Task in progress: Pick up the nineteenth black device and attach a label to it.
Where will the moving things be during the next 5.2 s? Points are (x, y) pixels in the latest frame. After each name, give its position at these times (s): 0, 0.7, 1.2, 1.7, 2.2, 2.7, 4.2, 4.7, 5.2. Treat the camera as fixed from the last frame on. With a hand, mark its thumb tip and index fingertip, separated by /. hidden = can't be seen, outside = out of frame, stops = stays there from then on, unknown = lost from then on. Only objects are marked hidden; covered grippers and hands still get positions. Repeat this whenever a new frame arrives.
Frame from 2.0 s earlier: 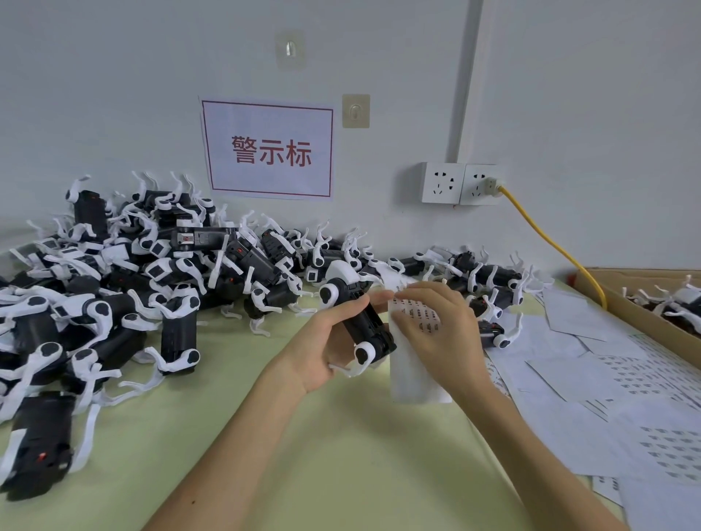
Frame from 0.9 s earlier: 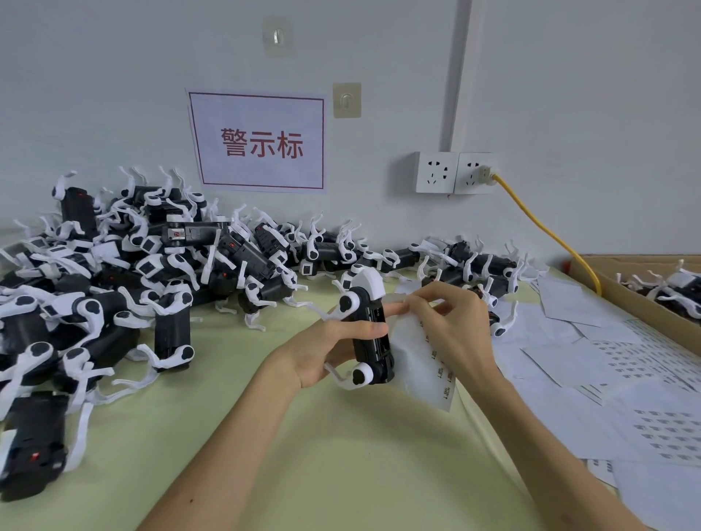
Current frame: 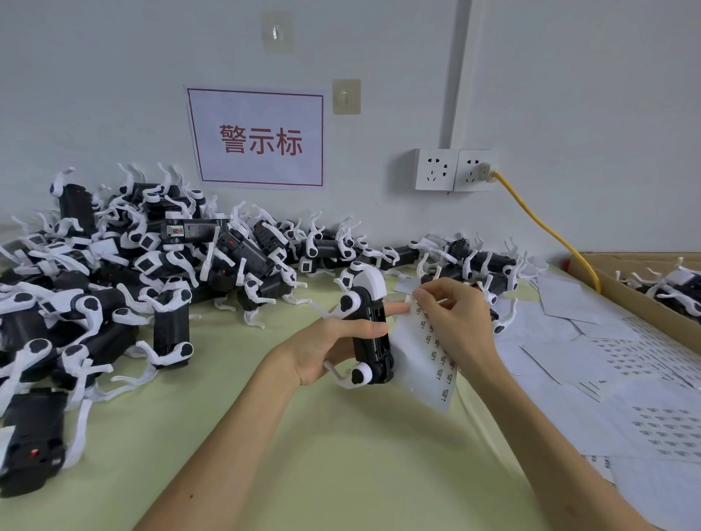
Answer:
black device with white legs: (369, 330) (342, 298) (365, 315) (358, 306) (349, 299) (360, 283) (366, 295) (378, 302) (378, 305)
white label sheet: (423, 355) (408, 355) stops
left hand: (390, 327)/(410, 305) (360, 293)/(361, 287) (388, 313)/(390, 307) (379, 297)/(383, 294) (361, 273)/(373, 284) (378, 280)/(386, 285) (367, 276)/(383, 283) (386, 296)/(389, 283) (384, 301)/(388, 285)
right hand: (420, 291)/(413, 295) (421, 300)/(409, 278) (411, 300)/(405, 282) (402, 293)/(400, 296) (381, 302)/(392, 276) (382, 296)/(404, 264) (397, 292)/(396, 300) stops

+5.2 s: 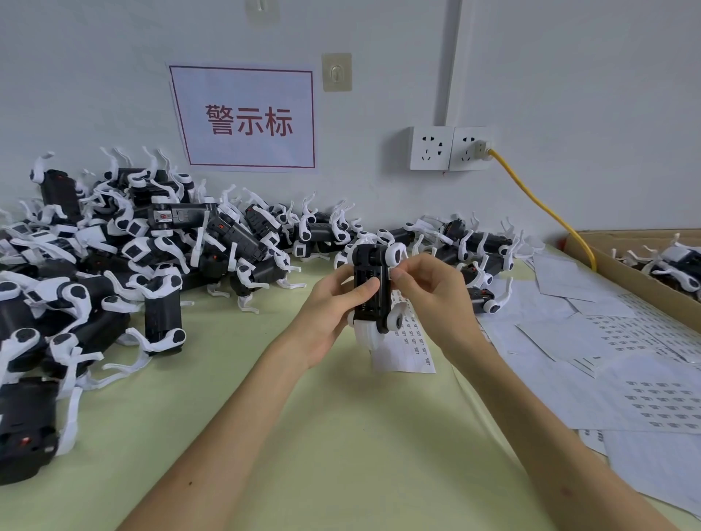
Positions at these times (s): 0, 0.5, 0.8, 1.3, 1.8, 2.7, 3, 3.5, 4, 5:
left hand: (378, 282)/(382, 267) (372, 277)/(388, 271) (361, 266)/(390, 265) (367, 272)/(394, 284) (371, 269)/(403, 280) (368, 267)/(400, 278) (368, 268)/(395, 290) (372, 275)/(396, 294) stops
right hand: (393, 272)/(392, 280) (386, 268)/(399, 298) (379, 273)/(386, 288) (389, 271)/(397, 295) (378, 276)/(398, 298) (375, 289)/(393, 299) (380, 282)/(395, 298) (388, 292)/(399, 296) (388, 294)/(400, 296) (386, 288)/(399, 293)

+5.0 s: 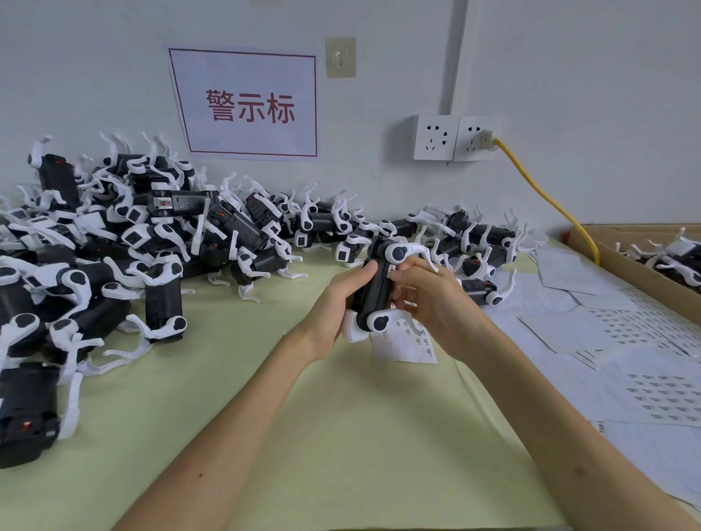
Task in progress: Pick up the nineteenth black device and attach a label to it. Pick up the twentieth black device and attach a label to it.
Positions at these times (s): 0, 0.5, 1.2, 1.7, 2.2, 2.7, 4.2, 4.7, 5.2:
black device with white legs: (376, 287) (377, 286) (378, 310) (383, 314) (591, 176) hidden hidden hidden hidden
black device with white legs: (261, 264) (261, 264) (261, 264) (261, 264) (261, 264) (270, 264) (396, 260) (404, 261) (429, 237)
left hand: (376, 261)/(400, 282) (380, 262)/(403, 280) (402, 287)/(410, 310) (397, 293)/(392, 312) (283, 268)/(289, 269) (262, 259)/(276, 267) (381, 309)/(396, 285) (382, 304)/(396, 283) (381, 282)/(390, 266)
right hand: (389, 277)/(402, 283) (389, 268)/(399, 283) (397, 272)/(376, 270) (393, 277)/(383, 291) (590, 225)/(549, 218) (518, 243)/(500, 241) (405, 261)/(391, 261) (407, 251)/(379, 253) (438, 256)/(410, 235)

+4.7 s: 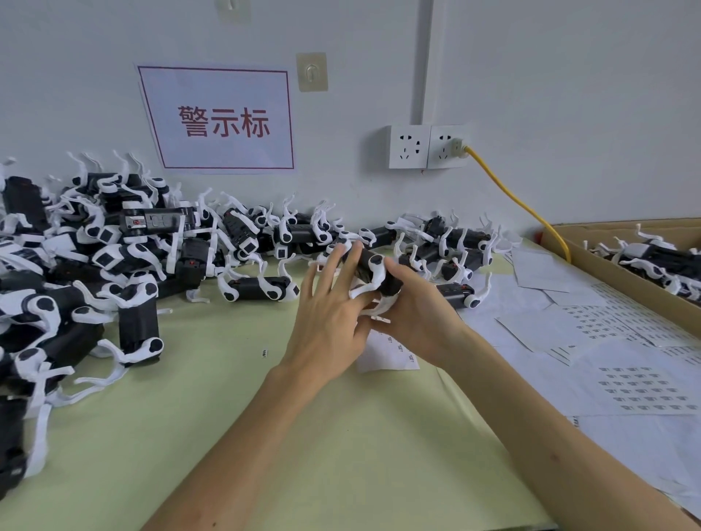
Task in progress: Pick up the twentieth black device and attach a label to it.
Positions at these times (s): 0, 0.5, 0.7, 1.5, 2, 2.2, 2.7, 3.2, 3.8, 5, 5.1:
white label sheet: (386, 348) (386, 348) (386, 348) (386, 348) (386, 348) (386, 348) (371, 328) (373, 331) (358, 307) (363, 300) (366, 302)
black device with white legs: (377, 272) (398, 247) (358, 267) (383, 292) (352, 277) (331, 270) (288, 263) (281, 272) (290, 280) stops
left hand: (362, 314)/(375, 291) (359, 291)/(368, 275) (341, 266)/(370, 279) (383, 291)/(372, 308) (351, 265)/(369, 293) (321, 252)/(347, 273) (286, 247)/(310, 274) (306, 263)/(322, 274) (327, 273)/(326, 285) (306, 250)/(315, 260) (304, 249)/(318, 262)
right hand: (383, 260)/(356, 263) (413, 263)/(385, 244) (379, 296)/(359, 257) (381, 262)/(383, 273) (365, 275)/(354, 251) (370, 276)/(354, 263) (360, 340)/(380, 298) (363, 339)/(371, 303) (377, 312)/(353, 284) (367, 285)/(364, 274) (371, 285)/(368, 273)

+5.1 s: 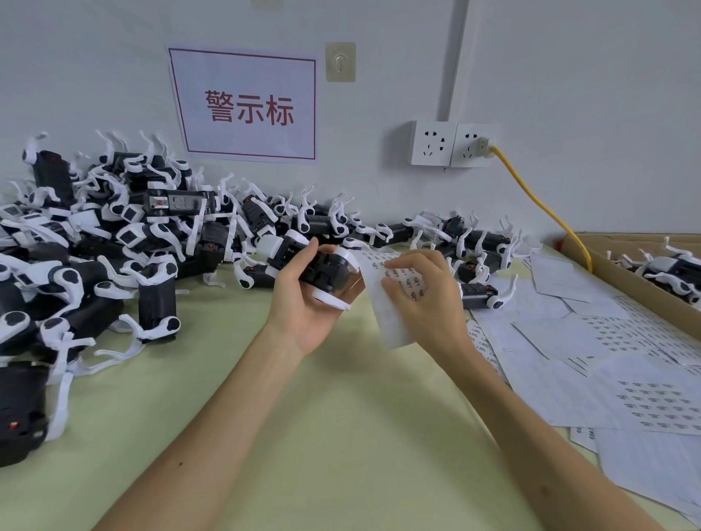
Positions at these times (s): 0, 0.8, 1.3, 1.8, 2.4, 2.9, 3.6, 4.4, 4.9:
white label sheet: (388, 296) (402, 306) (396, 270) (403, 319) (413, 323) (417, 325) (407, 348) stops
black device with white legs: (311, 264) (344, 278) (342, 274) (347, 280) (348, 279) (350, 281) (333, 268) (331, 269) (345, 276)
left hand: (325, 240)/(338, 253) (363, 263)/(383, 273) (360, 257)/(383, 260) (368, 266)/(392, 267) (373, 273)/(393, 270) (372, 276)/(393, 272) (357, 257)/(373, 263) (351, 253)/(375, 259) (369, 263)/(388, 269)
right hand: (389, 280)/(387, 268) (390, 274)/(396, 260) (390, 273)/(399, 261) (391, 275)/(396, 277) (405, 274)/(399, 286) (418, 267)/(409, 270) (408, 276)/(398, 246) (393, 262)/(391, 266) (404, 262)/(403, 265)

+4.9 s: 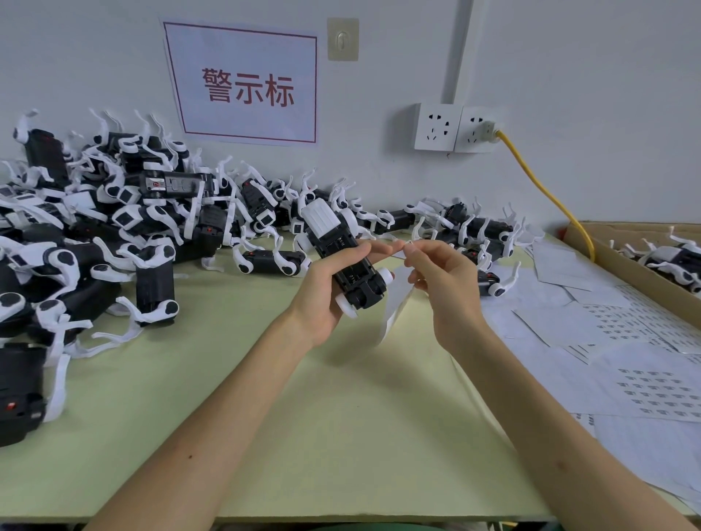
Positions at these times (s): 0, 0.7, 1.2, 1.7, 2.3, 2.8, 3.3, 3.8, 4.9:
black device with white legs: (346, 261) (341, 260) (341, 258) (340, 252) (366, 227) (385, 242) (379, 269) (371, 260) (374, 264)
left hand: (371, 247)/(391, 254) (369, 246)/(382, 255) (367, 240)/(380, 256) (330, 219)/(377, 250) (376, 240)/(381, 239) (350, 243)/(376, 256) (390, 264)/(399, 268) (379, 257)/(389, 252) (388, 269)/(389, 252)
right hand: (406, 248)/(406, 250) (403, 251)/(402, 250) (398, 261)/(398, 267) (350, 295)/(385, 224) (388, 251)/(434, 199) (436, 225)/(425, 228) (428, 229)/(431, 224) (402, 254)/(398, 256) (397, 250)/(395, 260)

